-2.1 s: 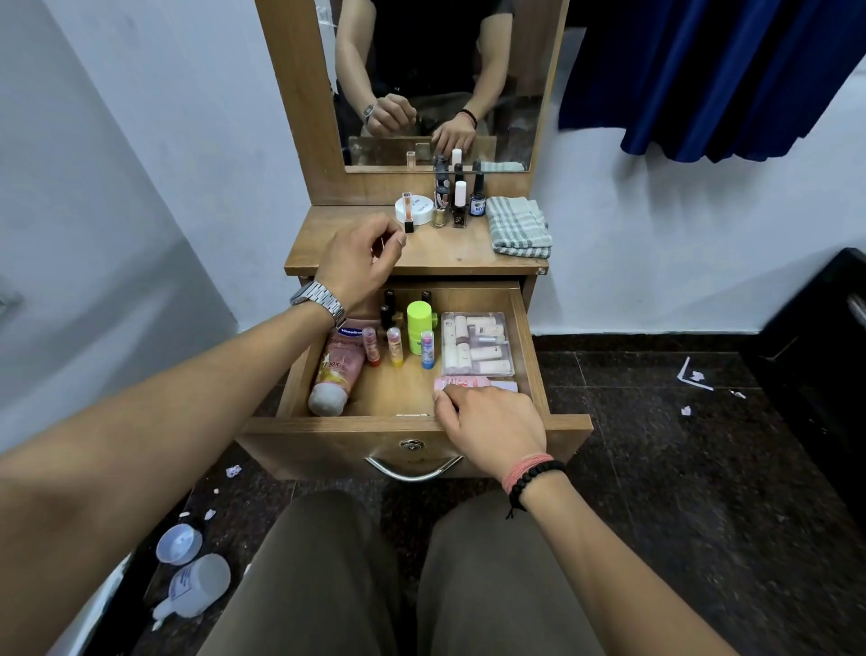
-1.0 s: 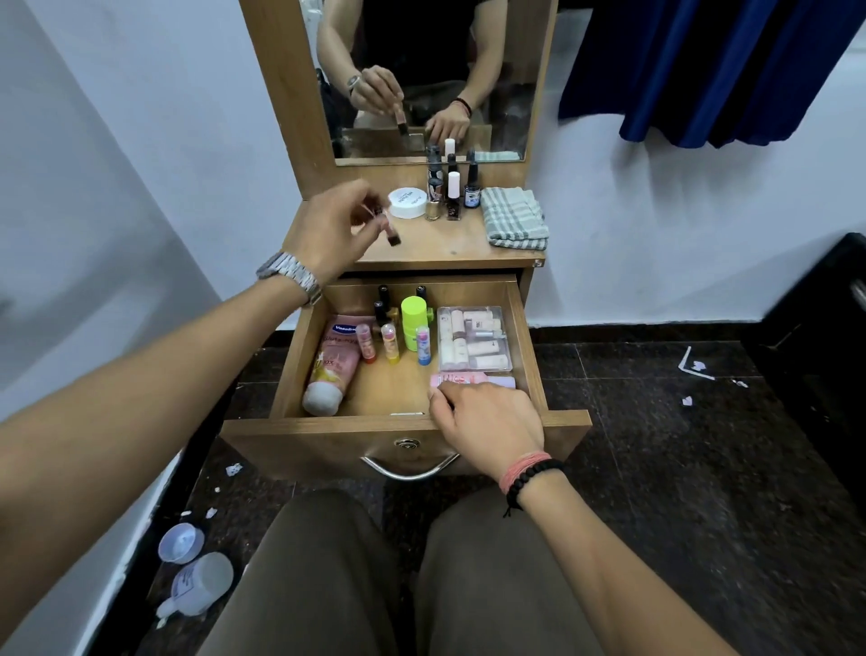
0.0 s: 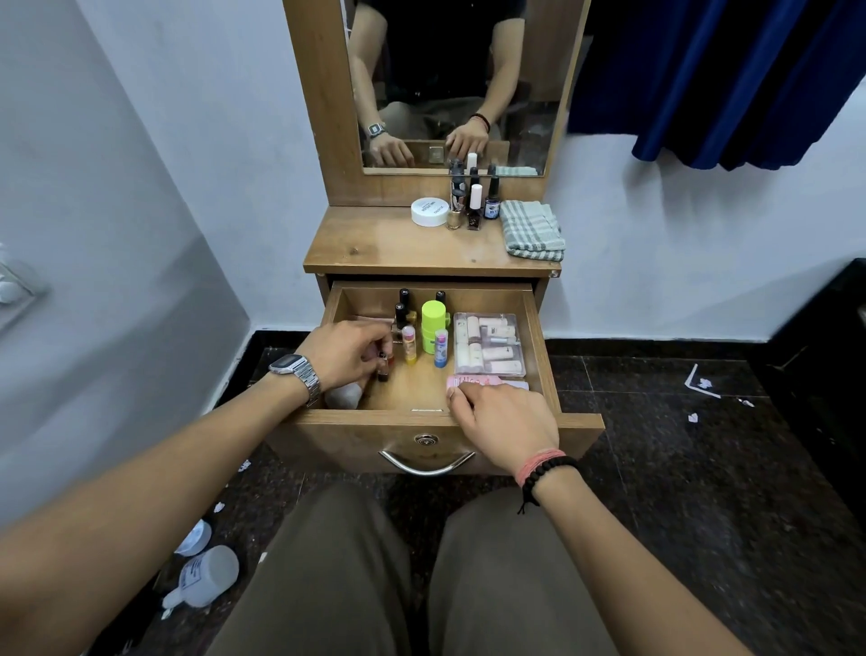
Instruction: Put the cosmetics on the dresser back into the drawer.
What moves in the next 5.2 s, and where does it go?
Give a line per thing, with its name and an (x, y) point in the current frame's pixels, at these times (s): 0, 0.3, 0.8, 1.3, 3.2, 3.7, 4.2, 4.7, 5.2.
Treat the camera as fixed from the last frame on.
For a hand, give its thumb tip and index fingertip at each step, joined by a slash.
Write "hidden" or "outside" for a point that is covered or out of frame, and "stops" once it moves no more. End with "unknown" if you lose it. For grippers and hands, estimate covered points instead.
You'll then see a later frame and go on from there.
round white jar: (429, 211) (429, 211) (429, 211) (429, 210) hidden hidden (381, 404) stops
left hand: (381, 361)/(386, 352) (389, 329)/(383, 323) (428, 230)/(422, 203) (437, 223)/(412, 191) unknown
right hand: (456, 381)/(466, 406) (455, 381)/(465, 404) (458, 383)/(465, 407) (452, 380)/(461, 401) (455, 381)/(462, 402) (456, 380)/(464, 404) (455, 381)/(467, 407) (466, 321)/(457, 313) (508, 181)/(485, 169)

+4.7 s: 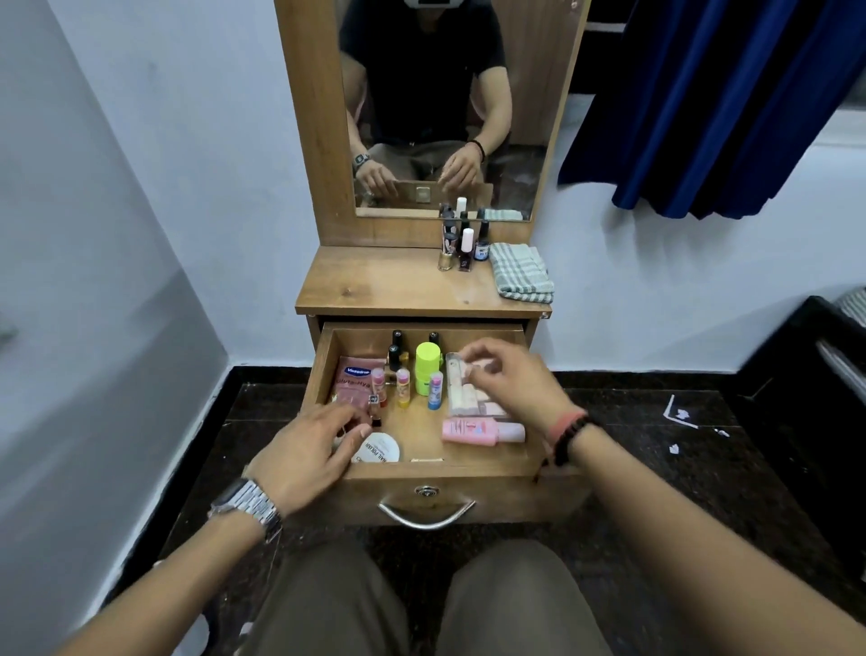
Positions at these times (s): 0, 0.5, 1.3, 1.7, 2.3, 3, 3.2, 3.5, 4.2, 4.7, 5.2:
black nail polish bottle with blue label: (482, 243) (479, 241) (435, 357) (397, 403) (393, 411) stops
gold nail polish with patterned cap: (447, 252) (447, 252) (447, 252) (447, 252) (447, 252) (443, 255) (442, 252) (438, 219) (426, 407) (413, 412) (413, 411)
left hand: (370, 424)/(369, 423) (348, 418)/(348, 425) stops
right hand: (465, 368)/(455, 360) (498, 227)/(475, 215) (434, 354)/(437, 348) (404, 395)/(394, 391) (407, 335)/(399, 330) (455, 235)/(440, 237) (457, 237)/(447, 235) (448, 222)/(449, 208) (427, 414)/(420, 403) (419, 407)/(409, 388) (421, 408)/(409, 379)

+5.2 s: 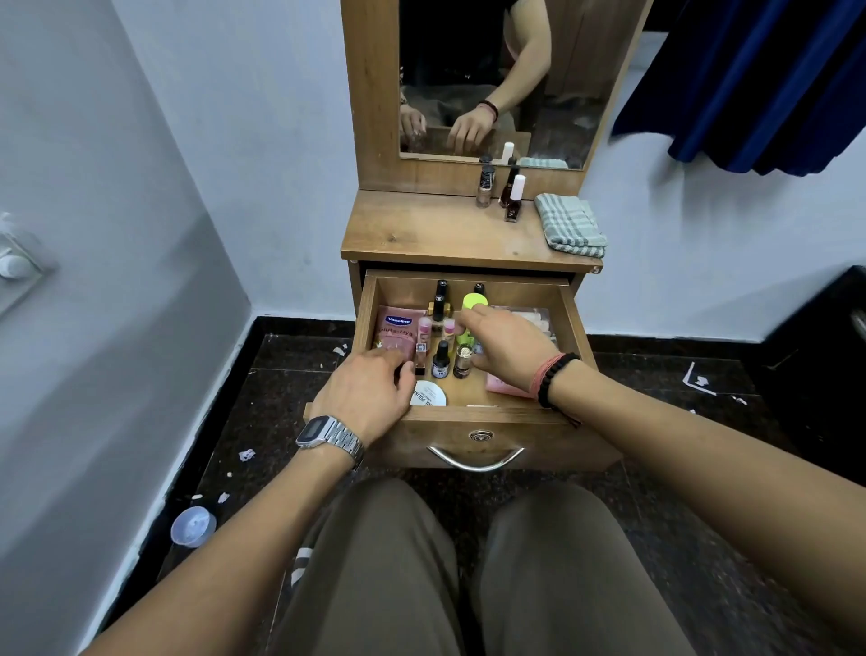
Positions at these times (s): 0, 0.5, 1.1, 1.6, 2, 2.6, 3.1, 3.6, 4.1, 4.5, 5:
clear bottle with dark cap: (484, 189) (484, 189) (464, 171) (489, 358) (492, 353) (484, 360) (486, 353) stops
dark nail polish with white cap: (516, 197) (516, 197) (516, 197) (516, 197) (516, 197) (516, 197) (516, 197) (496, 223) (466, 378) stops
right hand: (472, 356)/(460, 327) (494, 185)/(487, 176) (460, 173)/(463, 161) (500, 359)/(486, 340) (498, 356)/(494, 329) (483, 342)/(490, 308) (524, 187)/(514, 161) (500, 218)/(497, 212) (468, 370)/(458, 368) (451, 374)/(451, 363) (508, 197)/(503, 189)

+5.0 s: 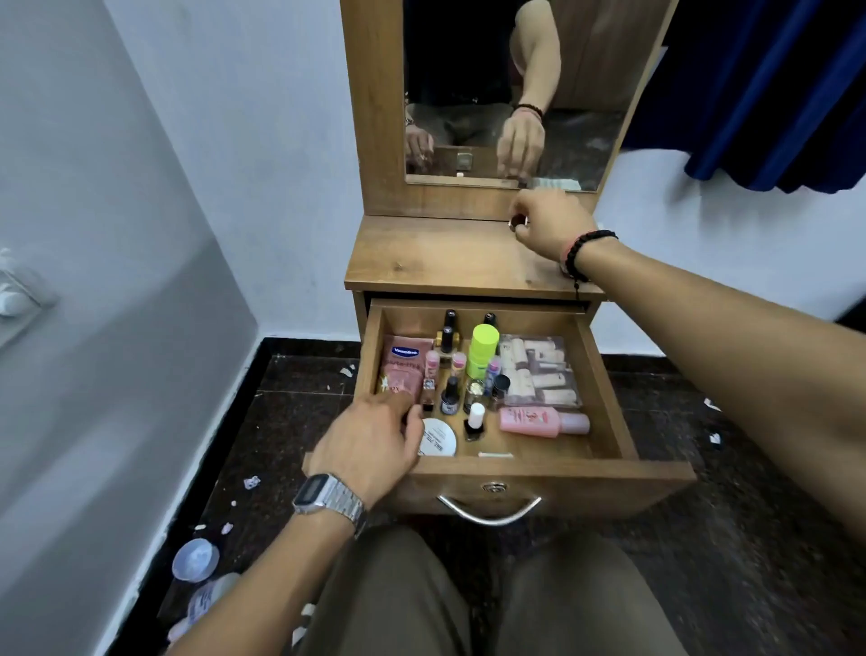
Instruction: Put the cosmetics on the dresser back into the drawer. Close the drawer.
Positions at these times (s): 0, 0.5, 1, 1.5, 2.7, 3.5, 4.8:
dark red nail polish with black cap: (518, 219) (522, 214) (539, 225) (560, 409) (511, 440) (511, 440) hidden
wooden drawer with metal handle: (495, 479) (495, 479) (495, 479) (495, 479) (495, 479) (493, 456) (481, 333)
left hand: (418, 403)/(409, 418) (418, 404)/(412, 411) (418, 405)/(409, 421) (422, 407)/(414, 419) (440, 455)/(434, 435) (444, 461)/(436, 408) (433, 316)/(437, 276)
right hand: (521, 224)/(516, 215) (524, 222)/(521, 210) (527, 228)/(526, 222) (537, 396)/(552, 362) (525, 423)/(508, 421) (521, 457)/(526, 399) (517, 327)/(512, 273)

